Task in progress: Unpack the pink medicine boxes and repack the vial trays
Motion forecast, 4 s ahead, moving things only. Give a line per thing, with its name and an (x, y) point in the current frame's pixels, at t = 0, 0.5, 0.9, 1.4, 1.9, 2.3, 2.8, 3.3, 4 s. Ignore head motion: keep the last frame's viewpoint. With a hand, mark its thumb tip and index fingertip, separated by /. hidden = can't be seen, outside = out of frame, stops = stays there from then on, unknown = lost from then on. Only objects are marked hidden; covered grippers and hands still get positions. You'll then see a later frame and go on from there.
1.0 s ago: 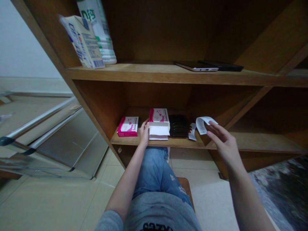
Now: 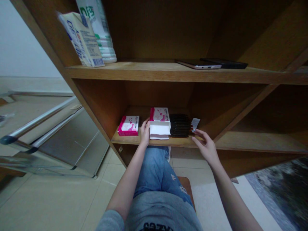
pink and white medicine box: (129, 125) (129, 125) (129, 125) (129, 125) (130, 125) (130, 125) (129, 121) (154, 104) (158, 109)
left hand: (149, 122)/(149, 119) (148, 122)/(149, 118) (147, 122)/(149, 118) (148, 122)/(148, 118) (132, 128)/(131, 124) (126, 127)/(118, 122) (125, 124)/(116, 119) (151, 108)/(143, 101) (153, 114)/(152, 106)
right hand: (193, 137)/(194, 130) (168, 149)/(169, 138) (163, 149)/(167, 135) (161, 146)/(166, 133) (144, 145)/(144, 135) (133, 138)/(139, 129) (132, 136)/(137, 123) (159, 116)/(158, 110) (163, 114)/(164, 107)

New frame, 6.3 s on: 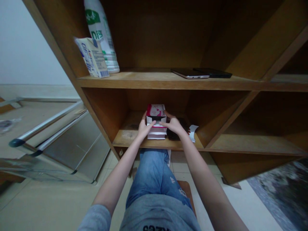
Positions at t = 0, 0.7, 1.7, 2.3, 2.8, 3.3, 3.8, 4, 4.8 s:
left hand: (154, 121)/(148, 110) (154, 131)/(151, 122) (153, 131)/(147, 126) stops
right hand: (160, 123)/(162, 112) (162, 121)/(162, 112) (161, 120)/(160, 119) (160, 118)/(160, 118) (161, 120)/(161, 120) (163, 122)/(160, 117) (162, 123)/(159, 119) (162, 126)/(159, 122) (161, 127)/(156, 121)

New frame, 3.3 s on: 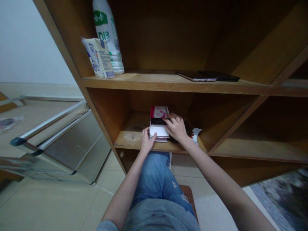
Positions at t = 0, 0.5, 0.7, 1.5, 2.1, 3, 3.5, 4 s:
tray of brown vials: (159, 121) (159, 122) (159, 124) (160, 124) (164, 128) (189, 122) (182, 123) (182, 123)
right hand: (166, 125)/(163, 119) (166, 125)/(163, 121) (166, 129)/(163, 124) (164, 129)/(160, 123) (170, 136)/(167, 129) (193, 127)/(193, 119) (188, 128)/(187, 122) (188, 130)/(184, 123)

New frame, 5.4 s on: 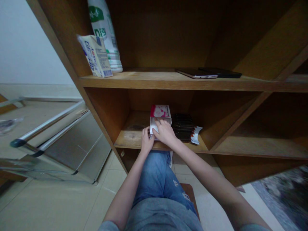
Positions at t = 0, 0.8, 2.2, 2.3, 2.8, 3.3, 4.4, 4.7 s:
right hand: (153, 129)/(154, 121) (158, 128)/(157, 127) (196, 143)/(196, 138) (194, 145)/(194, 139) (191, 147)/(192, 142) (189, 148)/(189, 145) (160, 151)/(162, 139) (161, 151)/(163, 139)

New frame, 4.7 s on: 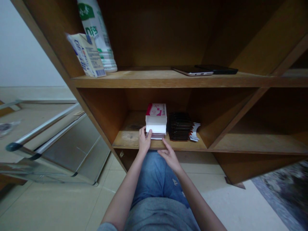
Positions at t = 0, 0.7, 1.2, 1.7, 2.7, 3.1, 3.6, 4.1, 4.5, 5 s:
tray of brown vials: (180, 119) (180, 119) (181, 119) (180, 121) (177, 142) (164, 150) (162, 142) (161, 149) (161, 149) (161, 141)
left hand: (150, 130)/(147, 127) (147, 133)/(139, 128) (178, 138)/(174, 130) (178, 134)/(173, 127) (163, 149)/(164, 151) (158, 156)/(153, 160) (159, 153)/(153, 148) (157, 147)/(154, 140) (155, 146)/(153, 139) (156, 149)/(150, 140)
right hand: (159, 150)/(161, 139) (197, 133)/(197, 130) (193, 121)/(193, 120) (190, 120)/(189, 118) (187, 152)/(189, 145) (172, 159)/(175, 151) (168, 152)/(174, 138) (169, 149)/(169, 138) (169, 150)/(168, 140) (164, 152)/(166, 143)

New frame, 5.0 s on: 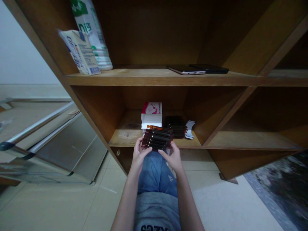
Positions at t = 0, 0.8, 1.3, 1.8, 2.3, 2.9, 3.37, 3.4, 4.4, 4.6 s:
tray of brown vials: (157, 139) (154, 140) (151, 140) stops
left hand: (152, 147)/(146, 138) (150, 143)/(149, 140) (147, 143)/(146, 140) (144, 143)/(144, 139) (146, 143)/(145, 140) stops
right hand: (159, 149)/(161, 141) (162, 147)/(160, 141) (172, 144)/(169, 139) (193, 138)/(194, 136) (192, 139)/(192, 137) (192, 138)/(191, 137) (191, 137)/(191, 136) (191, 137)/(191, 137) (191, 136)/(191, 134) (188, 136)/(189, 133)

